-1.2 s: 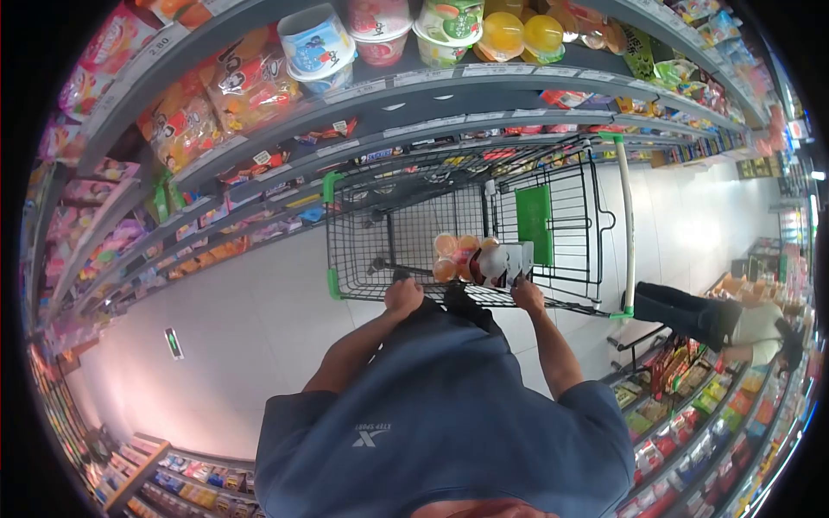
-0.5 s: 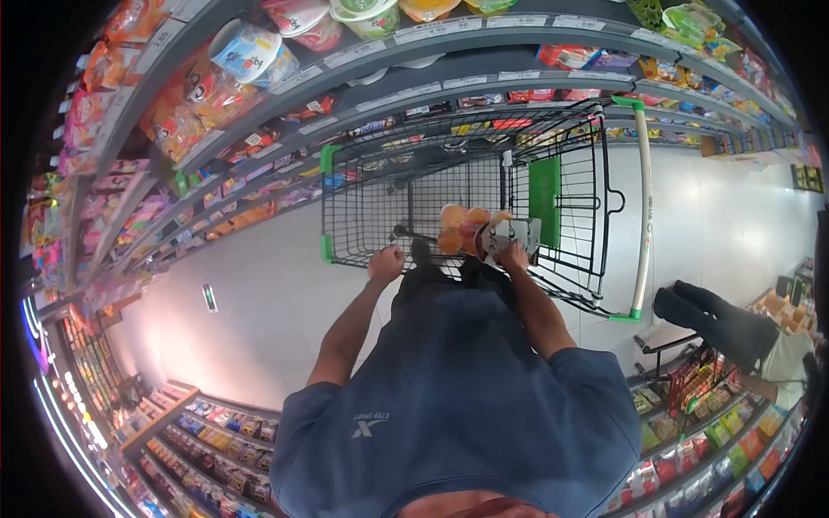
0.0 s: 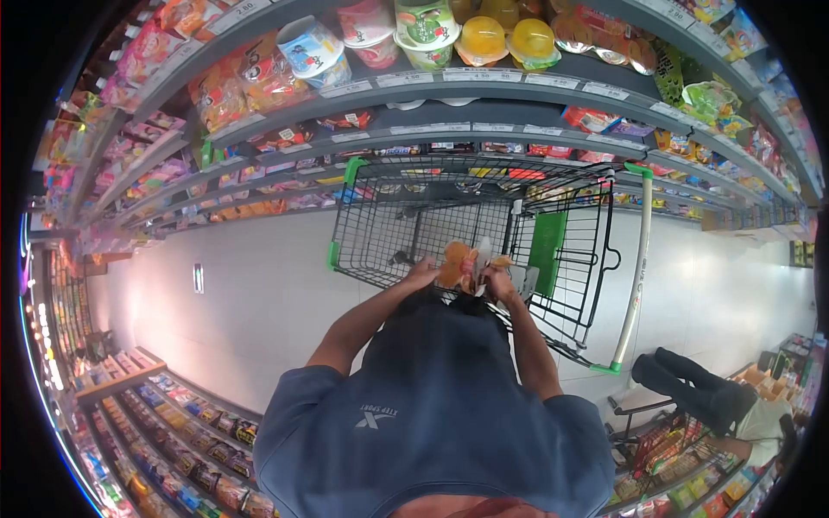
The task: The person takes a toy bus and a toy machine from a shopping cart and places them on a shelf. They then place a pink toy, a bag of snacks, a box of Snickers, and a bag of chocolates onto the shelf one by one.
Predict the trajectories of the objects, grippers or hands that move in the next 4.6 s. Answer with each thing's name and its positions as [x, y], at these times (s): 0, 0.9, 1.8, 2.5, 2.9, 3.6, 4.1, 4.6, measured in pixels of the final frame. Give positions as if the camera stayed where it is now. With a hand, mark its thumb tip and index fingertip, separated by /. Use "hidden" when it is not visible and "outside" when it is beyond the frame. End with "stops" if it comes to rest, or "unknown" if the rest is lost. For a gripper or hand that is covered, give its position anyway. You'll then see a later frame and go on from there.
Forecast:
white Dove chocolate bag with red picture: [478, 268] [442, 251] [417, 119] [408, 113] stops
white Dove chocolate bag with purple picture: [521, 281] [521, 281] [521, 281] [521, 281] [521, 281] [518, 286] [525, 287] [537, 285]
left hand: [439, 269]/[436, 261] [421, 252]/[420, 257] [384, 99]/[388, 99] [398, 133]/[385, 119] [457, 289]/[459, 283] [490, 297]/[486, 298] [496, 298]/[491, 299] [497, 288]/[495, 284]
right hand: [482, 271]/[479, 272] [462, 261]/[458, 256] [441, 113]/[450, 108] [459, 158]/[463, 149] [517, 292]/[527, 285] [517, 306]/[519, 302] [519, 303]/[521, 301] [523, 286]/[521, 287]

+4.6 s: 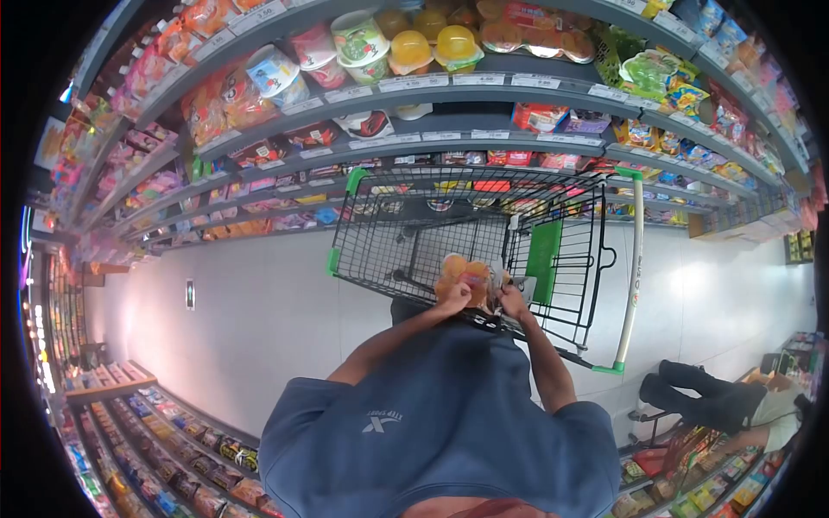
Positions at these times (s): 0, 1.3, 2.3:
white Dove chocolate bag with purple picture: [513, 290] [477, 238] [469, 228]
left hand: [469, 294]/[468, 291] [447, 255]/[439, 262] [442, 238]/[436, 246]
right hand: [496, 291]/[495, 293] [492, 265]/[499, 250] [479, 244]/[491, 226]

